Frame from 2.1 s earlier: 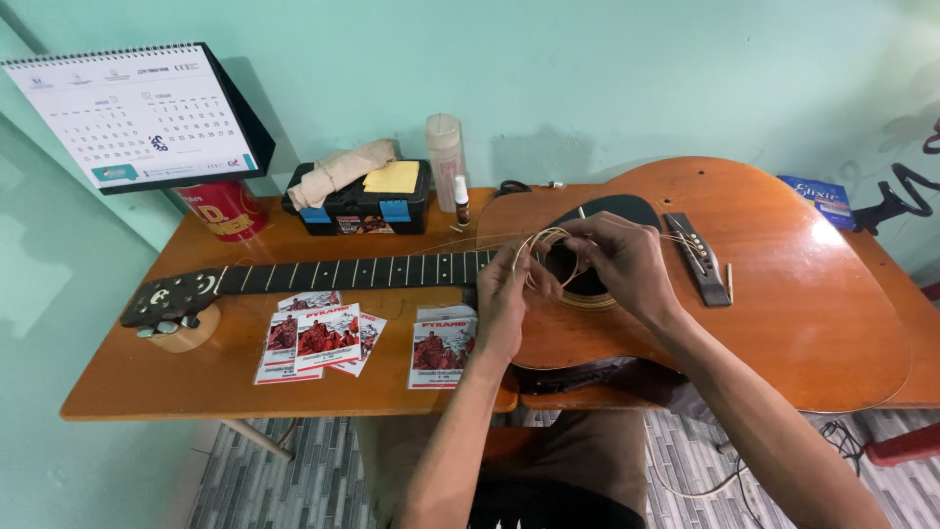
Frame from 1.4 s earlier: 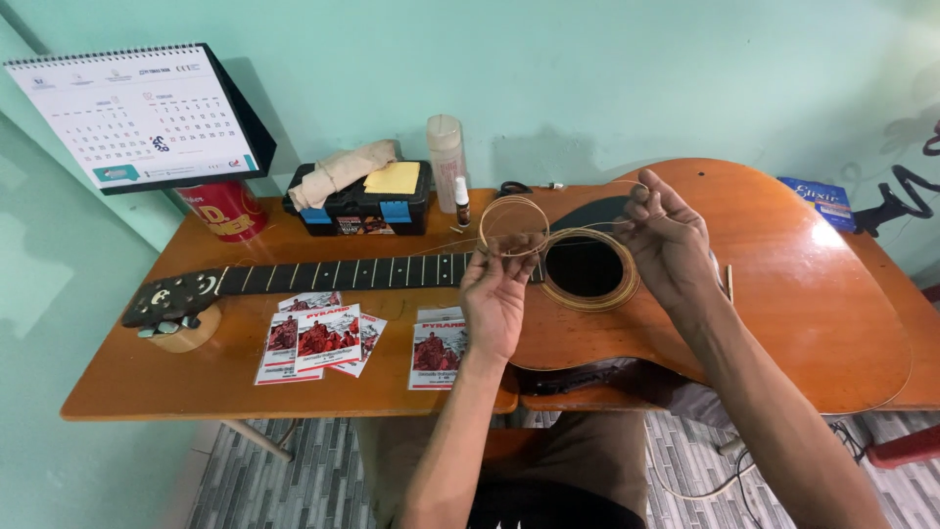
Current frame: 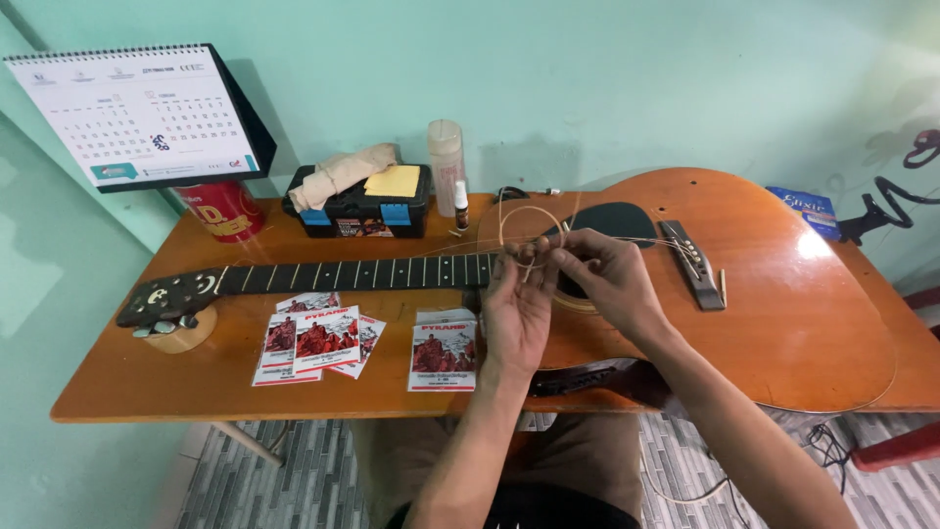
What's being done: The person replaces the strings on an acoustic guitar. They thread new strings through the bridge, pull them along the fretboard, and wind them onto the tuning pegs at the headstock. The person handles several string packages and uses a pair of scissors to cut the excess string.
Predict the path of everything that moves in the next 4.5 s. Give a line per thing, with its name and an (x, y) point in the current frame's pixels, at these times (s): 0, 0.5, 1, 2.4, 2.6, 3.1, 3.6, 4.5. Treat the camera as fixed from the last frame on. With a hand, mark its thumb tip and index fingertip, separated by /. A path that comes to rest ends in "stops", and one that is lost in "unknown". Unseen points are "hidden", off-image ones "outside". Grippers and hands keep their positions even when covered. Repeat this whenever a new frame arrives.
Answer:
thin bronze guitar string: (530, 237) (551, 262) (560, 289) (514, 287) (513, 294) (534, 287) (527, 256) (445, 279)
white bridge pin: hidden hidden hidden (566, 258) (561, 268) (566, 266) (587, 247) (684, 195)
left hand: (509, 259)/(516, 246) (505, 256)/(533, 251) (541, 279)/(557, 285) (540, 265)/(526, 267) (548, 268)/(531, 274) (521, 261)/(547, 292) (516, 265)/(539, 290) (420, 281)/(427, 282)
right hand: (549, 252)/(545, 246) (571, 242)/(562, 246) (562, 259)/(552, 257) (547, 299)/(544, 282) (546, 299)/(543, 286) (551, 295)/(554, 288) (567, 271)/(570, 278) (708, 202)/(683, 215)

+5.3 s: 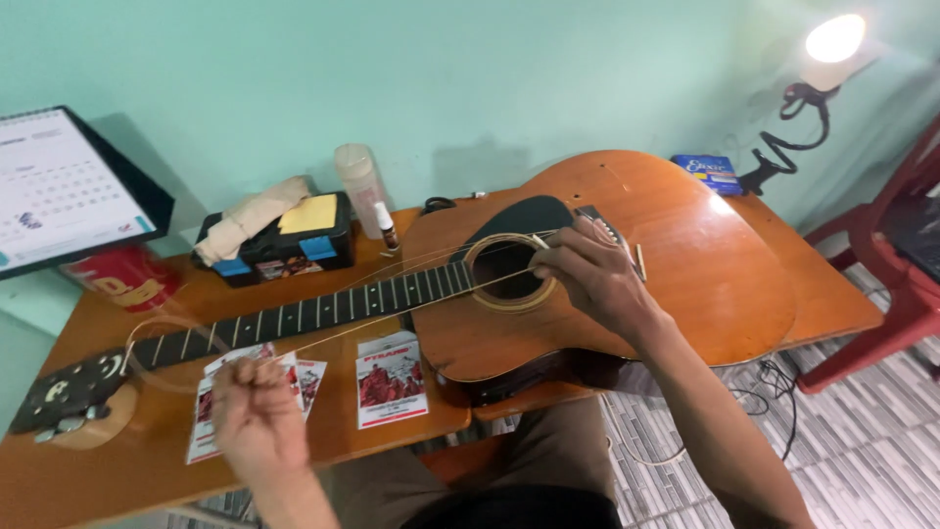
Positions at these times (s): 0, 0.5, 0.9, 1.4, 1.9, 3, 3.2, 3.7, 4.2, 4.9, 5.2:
thin bronze guitar string: (286, 353) (281, 352) (427, 349) (479, 263) (427, 327) (439, 346) (443, 334) (415, 318) (421, 306) stops
white bridge pin: (540, 242) (550, 221) (511, 260) (493, 236) (593, 180) (636, 236) (644, 245) (641, 228) (632, 225) (623, 233) (618, 234)
left hand: (246, 377)/(236, 372) (148, 406)/(141, 396) unknown
right hand: (538, 265)/(538, 264) (550, 263)/(529, 240) (541, 288)/(507, 289) (524, 232)/(493, 249) (633, 178)/(609, 193) (556, 276)/(543, 278) (621, 268)/(601, 261) (647, 237)/(642, 227) (631, 233)/(630, 223) (623, 236)/(624, 231) (620, 236)/(618, 235)

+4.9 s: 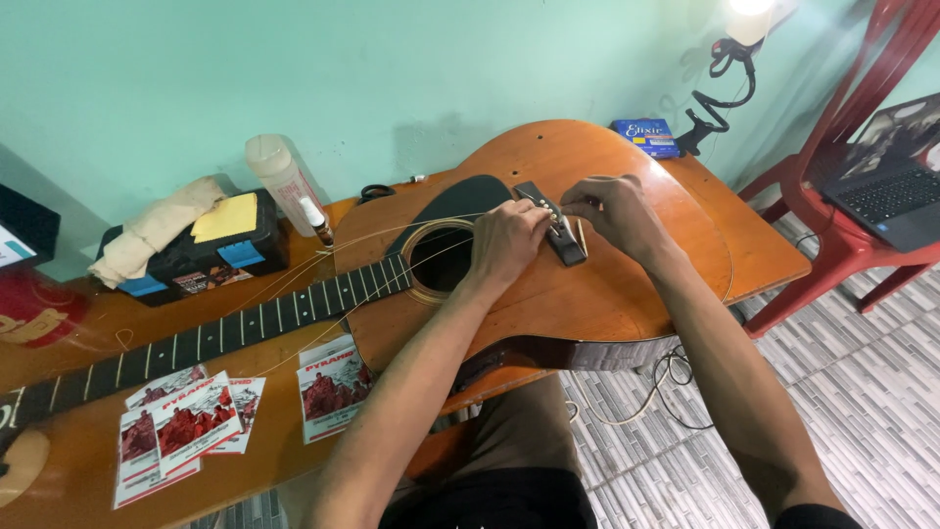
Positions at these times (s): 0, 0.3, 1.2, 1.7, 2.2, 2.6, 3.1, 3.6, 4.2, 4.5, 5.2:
thin bronze guitar string: (360, 304) (362, 303) (362, 308) (366, 305) (369, 305) (363, 309) (364, 314) (366, 319) (360, 324) (354, 327) (318, 348)
white bridge pin: (562, 210) (557, 211) hidden hidden hidden (561, 205) (557, 216) (554, 217) (546, 224) (549, 224) (524, 237)
left hand: (549, 220)/(547, 219) (551, 221)/(546, 221) (546, 224)/(549, 216) (547, 223)/(550, 213) (541, 219)/(543, 219) (532, 226)/(538, 226) (532, 213)/(543, 224) (537, 218)/(548, 224) (522, 211)/(531, 234) (529, 210)/(535, 233) (447, 268)/(449, 282)
right hand: (562, 213)/(563, 208) (559, 213)/(557, 213) (560, 218)/(558, 222) (558, 219)/(555, 218) (581, 224)/(563, 226) (566, 216)/(560, 210) (563, 222)/(559, 209) (562, 225)/(563, 214) (562, 216)/(567, 208) (558, 218)/(563, 213) (575, 217)/(574, 215)

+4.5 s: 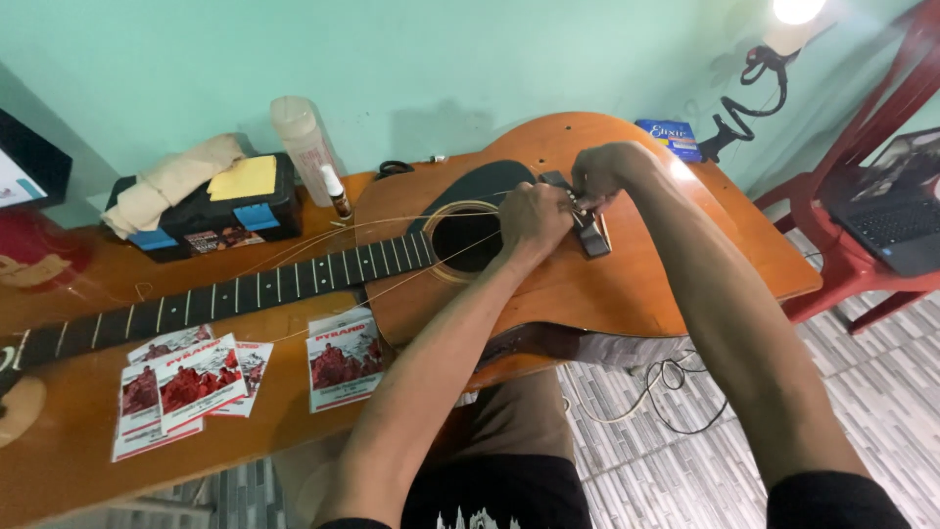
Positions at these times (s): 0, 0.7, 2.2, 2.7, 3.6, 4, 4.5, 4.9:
thin bronze guitar string: (367, 300) (300, 325) (295, 332) (283, 335) (249, 341) stops
red and white string packet: (344, 360) (344, 360) (344, 360) (344, 360) (326, 361) (332, 399) (357, 352) (359, 362)
left hand: (555, 197)/(560, 221) (467, 248)/(469, 262) (199, 382)/(220, 359) (284, 404)/(286, 385) (267, 397)/(290, 368) (275, 373)/(291, 361) (305, 420)/(312, 363) (313, 362)/(335, 351)

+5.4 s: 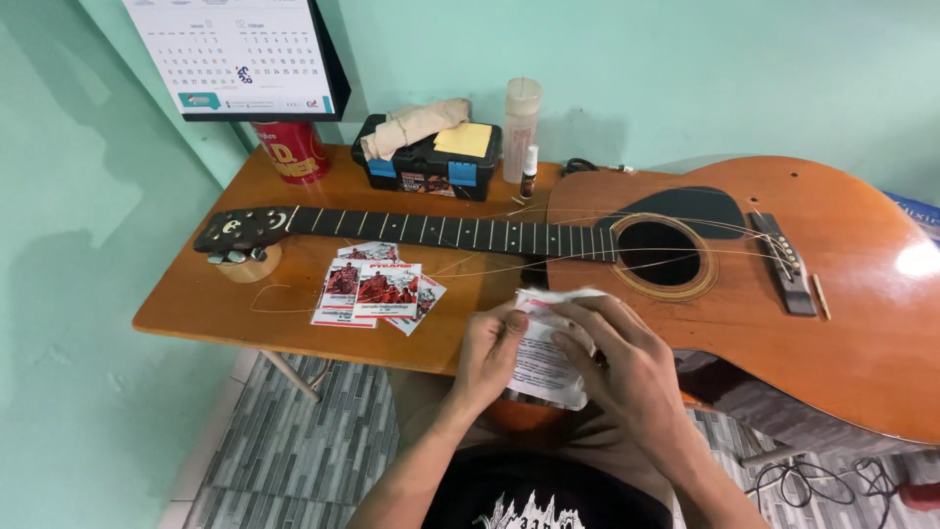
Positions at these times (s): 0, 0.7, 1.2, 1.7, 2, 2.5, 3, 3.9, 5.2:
red and white string packet: (552, 348) (572, 319) (475, 330) (481, 303) (490, 294) stops
thick bronze guitar string: hidden hidden (631, 295) (613, 298) (597, 311) (603, 328) (562, 282) (494, 297) (514, 312)
left hand: (521, 320)/(537, 337) (544, 342)/(548, 321) (444, 337)/(454, 330) (507, 331)/(499, 304) (567, 292)/(584, 287) (571, 297)/(594, 301) (532, 288)/(541, 307) (420, 303)/(489, 309) (488, 298)/(509, 317)
right hand: (561, 336)/(560, 304) (603, 302)/(610, 309) (674, 272)/(666, 292) (648, 285)/(646, 307) (635, 297)/(627, 306) (635, 295)/(629, 289) (701, 286)/(685, 285) (678, 350)/(642, 342) (700, 329)/(710, 336)

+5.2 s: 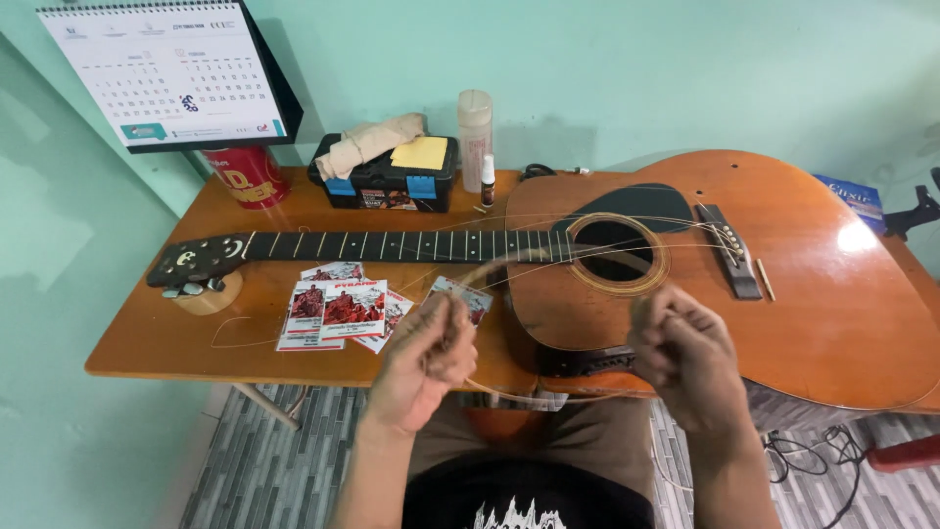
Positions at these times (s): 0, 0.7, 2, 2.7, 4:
thick bronze guitar string: (470, 323) (448, 354) (361, 200) (310, 169) (344, 157)
white bridge pin: (480, 210) (480, 210) hidden hidden (517, 197)
left hand: (443, 311)/(465, 329) (305, 294)/(305, 276) (476, 139)/(486, 145) (435, 106)/(438, 126) (467, 124)/(474, 133)
right hand: (650, 324)/(657, 331) (759, 260)/(744, 264) (505, 150)/(496, 156) (473, 188)/(470, 188) (533, 201)/(530, 183)

